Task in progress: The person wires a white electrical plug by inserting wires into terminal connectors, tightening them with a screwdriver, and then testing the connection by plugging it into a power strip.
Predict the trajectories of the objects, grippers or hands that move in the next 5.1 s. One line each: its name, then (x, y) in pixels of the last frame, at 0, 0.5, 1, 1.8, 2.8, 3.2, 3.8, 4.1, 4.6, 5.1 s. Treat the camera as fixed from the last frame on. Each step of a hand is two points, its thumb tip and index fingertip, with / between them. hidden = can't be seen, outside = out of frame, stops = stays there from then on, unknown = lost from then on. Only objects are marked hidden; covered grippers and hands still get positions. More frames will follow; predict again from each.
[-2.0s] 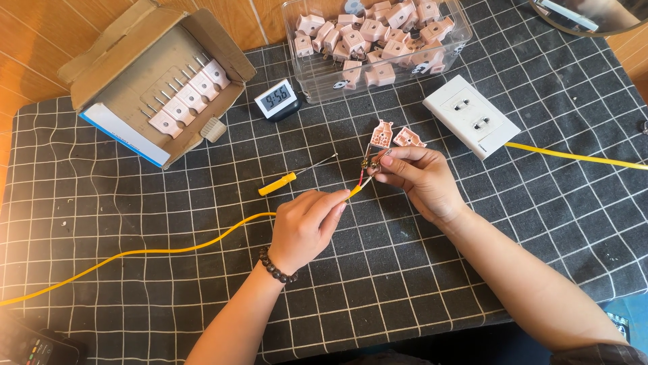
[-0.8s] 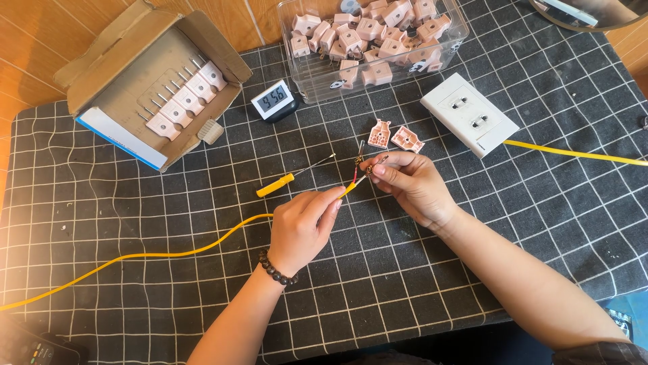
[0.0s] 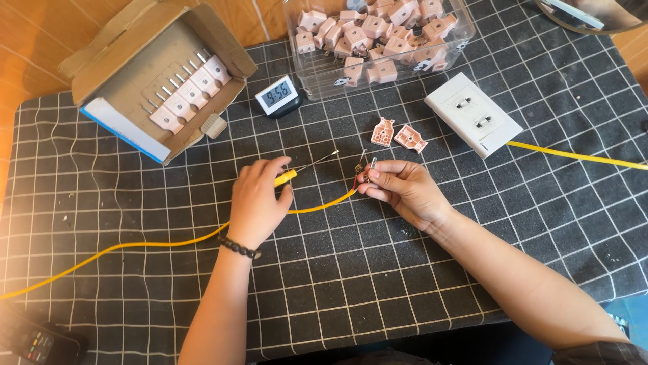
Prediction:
yellow-handled screwdriver: (292, 174) (309, 189) (304, 192) (311, 187) (294, 174) (285, 175) stops
pale pink plug base half: (383, 132) (383, 132) (383, 132) (383, 132) (383, 132) (383, 132) (381, 158) (378, 153) (376, 166) (371, 165)
metal plug terminal pin: (369, 171) (371, 172) (371, 175) (371, 173) (368, 173) (370, 165) (373, 163) (376, 160) stops
left hand: (286, 187)/(287, 161) (303, 191)/(309, 181) (298, 188)/(305, 188) (303, 194)/(315, 194) (322, 193)/(318, 184) (331, 199)/(330, 196) (334, 198)/(335, 192) (337, 203)/(340, 189) (337, 203)/(355, 185) (333, 206)/(355, 189)
right hand: (372, 172)/(365, 167) (374, 170)/(367, 166) (372, 175)/(368, 171) (372, 173)/(369, 170) (366, 177)/(364, 174) (400, 145)/(385, 126) (380, 168)/(384, 151) (379, 157)/(390, 149) (362, 177)/(362, 158) (367, 171)/(360, 150)

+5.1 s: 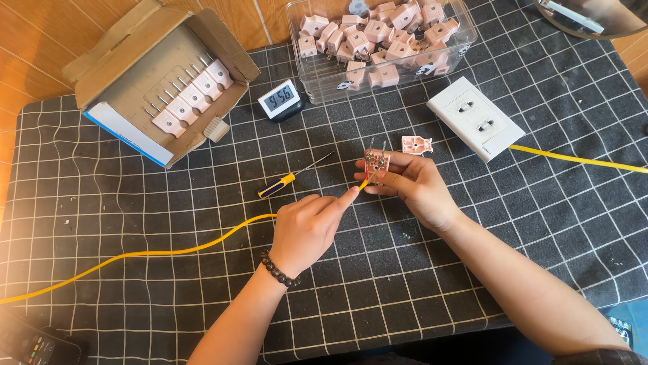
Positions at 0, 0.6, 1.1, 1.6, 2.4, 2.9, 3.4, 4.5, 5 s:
yellow cable: (191, 249) (194, 254) (197, 255) (191, 269) (194, 269) (195, 264) (200, 267) (191, 270) (191, 272)
pale pink plug base half: (376, 166) (379, 169) (377, 170) (348, 204) (364, 187) (367, 199) (364, 202) (358, 195) (359, 198)
pale pink plug cover half: (415, 145) (415, 145) (415, 145) (415, 145) (415, 145) (415, 145) (388, 139) (342, 188) (355, 195)
metal plug terminal pin: (382, 159) (388, 160) (387, 162) (354, 196) (377, 176) (378, 192) (371, 194) (363, 185) hidden
left hand: (337, 207)/(359, 191) (340, 212)/(365, 194) (344, 213)/(365, 198) (340, 194)/(343, 187) (355, 212)/(343, 172) (344, 158)/(351, 153) (379, 152)/(389, 135) (342, 209)/(340, 178) (355, 215)/(359, 188)
right hand: (372, 173)/(364, 152) (378, 162)/(367, 154) (375, 163)/(363, 153) (342, 207)/(333, 201) (363, 179)/(358, 187) (357, 199)/(350, 200) (351, 207)/(345, 206) (351, 191)/(341, 192) (352, 204)/(338, 188)

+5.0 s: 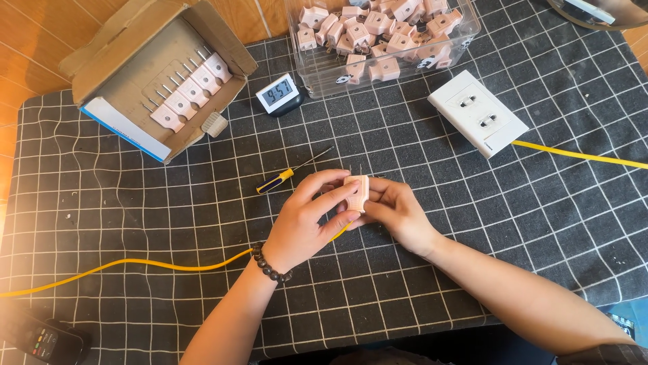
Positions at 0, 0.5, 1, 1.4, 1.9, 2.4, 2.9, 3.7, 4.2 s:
yellow cable: (190, 269) (191, 268) (186, 271) (185, 274) (185, 275) (187, 265) (186, 252) stops
pale pink plug base half: (359, 196) (366, 196) (332, 308) (334, 297) (335, 292) (354, 199) (354, 183) (349, 195) (349, 196)
pale pink plug cover half: (355, 193) (364, 192) (333, 304) (335, 294) (336, 290) (355, 197) (354, 183) (348, 194) (350, 195)
left hand: (356, 213)/(360, 185) (361, 217)/(366, 192) (374, 223)/(386, 192) (367, 214)/(377, 193) (356, 206)/(354, 201) (319, 176)/(326, 169) (340, 194)/(344, 184) (352, 204)/(347, 178) (341, 192)/(342, 178)
right hand: (352, 201)/(339, 185) (346, 201)/(341, 192) (336, 308)/(318, 293) (337, 301)/(319, 283) (334, 303)/(321, 282) (341, 212)/(336, 193) (343, 196)/(341, 174) (341, 211)/(335, 186) (341, 211)/(334, 191)

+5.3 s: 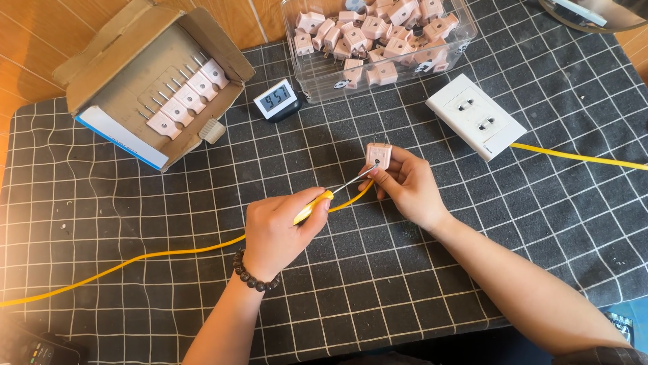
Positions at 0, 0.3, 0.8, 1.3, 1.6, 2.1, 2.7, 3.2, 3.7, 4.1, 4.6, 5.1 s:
yellow-handled screwdriver: (327, 196) (323, 194) (333, 192) (334, 188) (333, 188) (332, 191) (330, 187) (329, 188) (320, 186) (314, 180) (279, 175) (277, 175)
pale pink plug base half: (378, 156) (376, 158) (376, 156) (376, 154) (376, 154) (375, 155) (374, 156) (374, 158) (375, 157) (371, 158) (367, 167) (370, 174)
pale pink plug cover half: (378, 156) (375, 158) (375, 156) (375, 154) (375, 154) (374, 155) (373, 156) (373, 158) (374, 157) (370, 158) (366, 167) (370, 174)
left hand: (326, 204)/(323, 195) (316, 195)/(318, 196) (342, 205)/(344, 188) (333, 200)/(341, 188) (329, 198)/(334, 185) (346, 202)/(337, 176) (321, 198)/(335, 187) (322, 200)/(337, 193) (318, 191)/(318, 179) (303, 185)/(316, 171) (276, 181)/(274, 169) (368, 239)/(383, 231)
right hand: (368, 168)/(365, 152) (366, 171)/(368, 154) (368, 165)/(373, 149) (368, 166)/(375, 148) (369, 167)/(376, 146) (369, 168)/(376, 146) (371, 169)/(378, 149) (369, 169)/(379, 151) (372, 170)/(383, 148) (364, 170)/(374, 146) (355, 175)/(367, 162) (382, 167)/(357, 157)

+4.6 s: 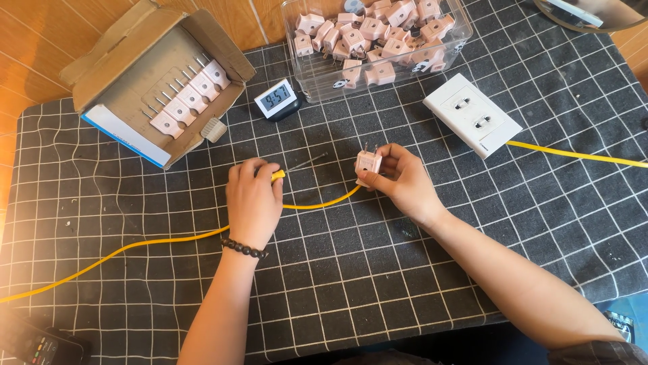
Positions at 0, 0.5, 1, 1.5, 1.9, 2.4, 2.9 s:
yellow cable: (186, 238) (186, 242) (184, 251) (165, 236) (175, 246) (184, 270) (186, 268)
pale pink plug base half: (368, 166) (370, 172) (357, 208) (312, 177) (332, 186) (341, 196) (345, 197)
pale pink plug cover half: (367, 166) (370, 172) (357, 208) (312, 177) (332, 186) (341, 196) (345, 197)
white power strip: (473, 115) (473, 115) (473, 115) (471, 114) (389, 162) (368, 201) (370, 201)
left hand: (277, 181)/(276, 168) (368, 237)/(383, 229) (353, 213)/(355, 181) (304, 169)/(308, 163) (331, 185)/(329, 171) (349, 206)/(347, 185) (356, 212)/(353, 187)
right hand: (356, 174)/(367, 161) (382, 166)/(358, 156) (353, 185)/(351, 207) (442, 148)/(506, 100) (391, 197)/(397, 140) (369, 238)/(363, 176) (366, 241)/(362, 177)

